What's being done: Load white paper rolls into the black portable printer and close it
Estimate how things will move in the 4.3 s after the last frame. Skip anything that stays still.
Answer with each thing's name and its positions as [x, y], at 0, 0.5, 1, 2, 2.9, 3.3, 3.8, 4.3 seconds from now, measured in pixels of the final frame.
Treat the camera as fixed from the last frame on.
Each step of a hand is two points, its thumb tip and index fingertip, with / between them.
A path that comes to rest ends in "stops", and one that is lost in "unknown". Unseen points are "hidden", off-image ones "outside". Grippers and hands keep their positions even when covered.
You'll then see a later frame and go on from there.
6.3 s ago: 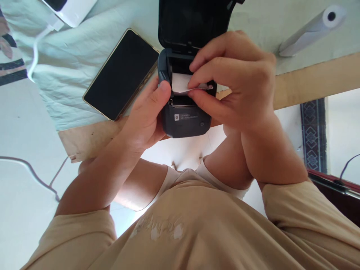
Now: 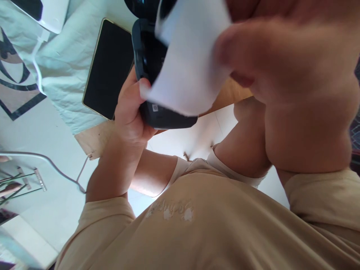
black portable printer: [160, 86] [168, 78] [162, 73] [166, 71] [165, 82] [159, 80] [161, 81] [155, 75]
white paper roll with wide black core: [188, 45] [219, 6] outside [242, 16] stops
white paper roll with narrow core: hidden hidden hidden outside [161, 58] [166, 49] [158, 68] [151, 73]
left hand: [146, 72]/[162, 63] [145, 72]/[166, 59] [132, 66]/[162, 61] [144, 62]/[163, 49] [139, 72]/[156, 53] [139, 73]/[151, 61] [141, 72]/[155, 68] [144, 83]/[146, 66]

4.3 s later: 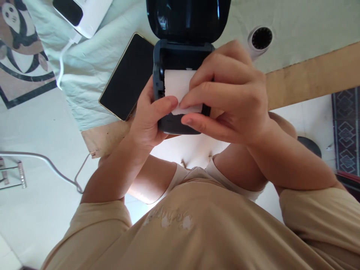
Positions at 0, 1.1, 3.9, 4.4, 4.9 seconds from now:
black portable printer: [182, 86] [189, 81] [184, 86] [185, 86] [194, 91]
white paper roll with narrow core: [181, 85] [189, 96] [182, 121] [181, 121] [195, 91]
left hand: [173, 92]/[174, 77] [179, 117]/[168, 58] [138, 66]/[175, 66] [148, 73]/[170, 79] [169, 82]/[186, 77]
right hand: [184, 119]/[183, 106] [218, 89]/[211, 63] [198, 106]/[190, 50] [200, 117]/[200, 53] [213, 78]/[202, 64]

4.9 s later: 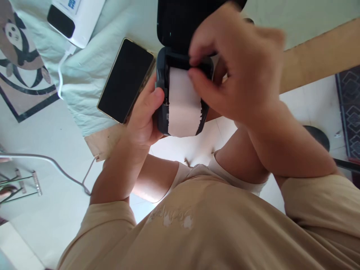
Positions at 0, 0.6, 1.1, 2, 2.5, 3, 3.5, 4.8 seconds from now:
black portable printer: [183, 89] [188, 88] [178, 83] stops
white paper roll with wide black core: [247, 31] [247, 31] [247, 31] [230, 39] [247, 38] [220, 58] [240, 36] [206, 50]
white paper roll with narrow core: [184, 89] [193, 87] outside outside stops
left hand: [157, 82]/[174, 76] [163, 82]/[178, 82] [147, 72]/[176, 76] [150, 73]/[173, 67] [148, 74]/[175, 69] [153, 75]/[175, 69] [150, 74]/[173, 65] [152, 75]/[170, 70]
right hand: [198, 74]/[188, 62] [206, 96]/[194, 71] outside [226, 66]/[228, 7] [232, 62]/[251, 40] [222, 64]/[225, 33] [248, 34]/[245, 15] [205, 82]/[189, 23]

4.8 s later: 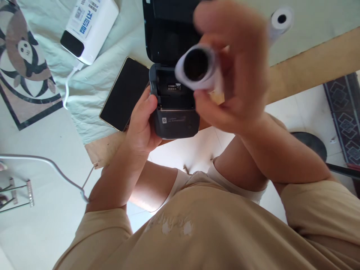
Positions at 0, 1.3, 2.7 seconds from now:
white paper roll with wide black core: [197, 68] [170, 93] [177, 107]
left hand: [150, 90]/[167, 84] [149, 91]/[167, 88] [176, 122]/[147, 69]
right hand: [197, 95]/[182, 49] [183, 92]/[168, 86] [208, 43]/outside

